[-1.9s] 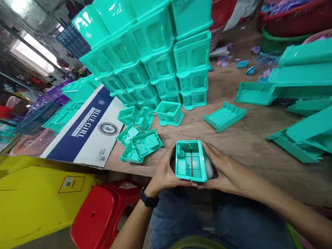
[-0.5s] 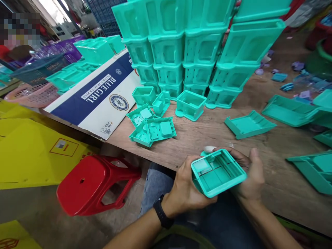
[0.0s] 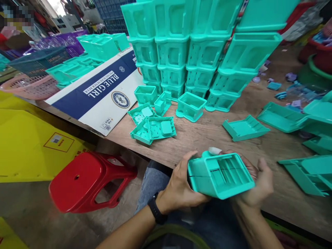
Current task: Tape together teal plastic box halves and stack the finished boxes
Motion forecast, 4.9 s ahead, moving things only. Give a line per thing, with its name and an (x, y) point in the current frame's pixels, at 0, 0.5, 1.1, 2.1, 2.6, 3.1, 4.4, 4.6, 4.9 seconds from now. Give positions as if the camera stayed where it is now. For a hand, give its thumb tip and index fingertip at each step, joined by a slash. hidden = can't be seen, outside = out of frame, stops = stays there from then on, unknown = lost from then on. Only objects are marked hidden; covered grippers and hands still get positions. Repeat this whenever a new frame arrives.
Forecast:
teal plastic box: (221, 175) (222, 174) (222, 179) (215, 173) (216, 175) hidden (212, 177) (209, 173) (203, 176)
left hand: (213, 197)/(202, 158) (219, 195)/(213, 153) (224, 195)/(218, 164) (227, 191)/(215, 161) (223, 199)/(190, 161) (222, 209)/(204, 159) (226, 198)/(205, 157) (214, 207)/(195, 153) (208, 203)/(194, 155)
right hand: (257, 157)/(225, 157) (277, 170)/(230, 143) (259, 164)/(217, 158) (234, 161)/(214, 152) (266, 161)/(220, 156) unknown

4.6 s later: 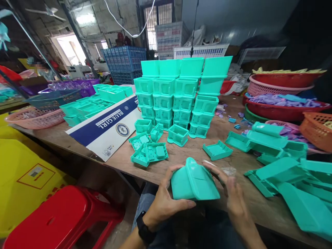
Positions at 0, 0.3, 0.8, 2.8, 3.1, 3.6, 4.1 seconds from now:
teal plastic box: (193, 182) (190, 184) (191, 192) (193, 195) (194, 195) (198, 191) (195, 188)
left hand: (198, 205)/(183, 169) (195, 206)/(183, 171) (193, 181)/(184, 175) (187, 182)/(185, 186) (194, 184)/(186, 170) (196, 190)/(184, 165) (195, 187)/(185, 167)
right hand: (228, 180)/(204, 166) (207, 181)/(193, 165) (193, 185)/(190, 172) (202, 199)/(204, 208) (204, 196)/(199, 205) (197, 186)/(200, 175) (198, 179)/(195, 164)

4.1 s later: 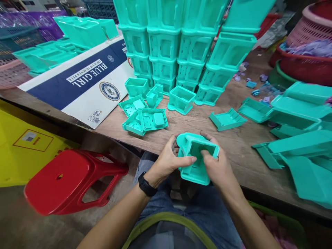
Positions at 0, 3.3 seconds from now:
teal plastic box: (197, 158) (186, 156)
left hand: (199, 160)/(187, 137) (195, 145)/(190, 136)
right hand: (201, 150)/(199, 133) (205, 135)/(195, 127)

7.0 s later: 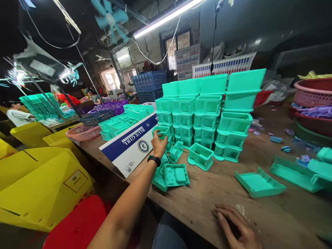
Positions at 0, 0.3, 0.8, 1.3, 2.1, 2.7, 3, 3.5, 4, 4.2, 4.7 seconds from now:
teal box half with square block: (176, 175) (176, 175) (191, 182) (204, 200) (211, 221) (208, 206) (211, 205) (208, 214) stops
plain teal box half: (259, 183) (259, 183) (259, 183) (272, 208) (267, 228) (233, 217) (229, 215) (227, 222) stops
left hand: (166, 137)/(161, 132) (174, 160)/(171, 155) (185, 180)/(182, 181) (206, 206)/(202, 207) (194, 202)/(207, 208) (218, 233)/(197, 184) (225, 244)/(204, 179) outside/(204, 189) outside/(204, 189) outside/(204, 189) outside/(207, 189)
right hand: (218, 216)/(213, 213) (218, 214)/(212, 214) (240, 213)/(230, 203) (255, 221)/(242, 210) (274, 239)/(275, 222) outside/(237, 206) (232, 246)/(230, 188) outside/(223, 194) outside/(221, 194) stops

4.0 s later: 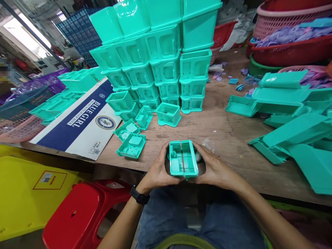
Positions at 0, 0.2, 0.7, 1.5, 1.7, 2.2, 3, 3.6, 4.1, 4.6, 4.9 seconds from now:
teal box half with square block: (176, 159) (176, 160) (176, 159) (176, 160) (175, 160) (174, 160) (176, 159) (175, 158) (176, 156) (177, 156) (186, 157)
plain teal box half: (190, 158) (189, 159) (190, 158) (190, 160) (188, 160) (186, 161) (186, 161) (185, 159) (184, 152) (186, 151) (191, 167)
left hand: (184, 180)/(172, 142) (183, 180)/(173, 142) (188, 179)/(174, 141) (190, 184)/(176, 143) (193, 188)/(175, 141) (199, 192)/(176, 146) (195, 179)/(173, 151) (190, 175)/(173, 152) (189, 174)/(169, 152) (191, 174)/(171, 153) (192, 183)/(178, 153)
right hand: (189, 179)/(186, 140) (190, 179)/(187, 139) (189, 179)/(187, 140) (190, 182)/(188, 141) (187, 180)/(188, 141) (184, 178)/(191, 143) (190, 179)/(193, 143) (178, 172)/(173, 174) (178, 173)/(174, 175) (177, 172)/(173, 175) (212, 149)/(205, 138)

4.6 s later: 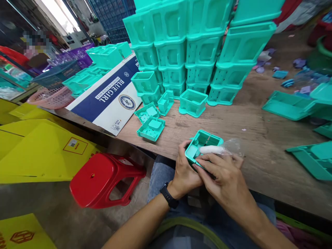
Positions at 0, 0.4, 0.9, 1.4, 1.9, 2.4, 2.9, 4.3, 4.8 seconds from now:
teal box half with square block: (196, 147) (206, 150) (211, 153) (212, 152) (214, 153) (214, 154) (217, 158) (221, 164) (219, 163)
plain teal box half: (213, 143) (216, 161) (219, 167) (219, 165) (221, 166) (222, 168) (229, 176) (227, 185) (221, 180)
left hand: (210, 167)/(192, 143) (210, 176)/(200, 144) (219, 179)/(204, 150) (218, 178)/(203, 145) (217, 178)/(205, 150) (222, 180)/(204, 150) (230, 190)/(199, 154) (231, 196)/(220, 158) (223, 182)/(216, 160)
right hand: (198, 162)/(192, 164) (248, 146)/(237, 133) (239, 139)/(214, 143) (243, 140)/(218, 143) (249, 137)/(222, 145) (247, 137)/(220, 145) (269, 142)/(226, 136) (256, 164)/(217, 142) (222, 179)/(204, 146)

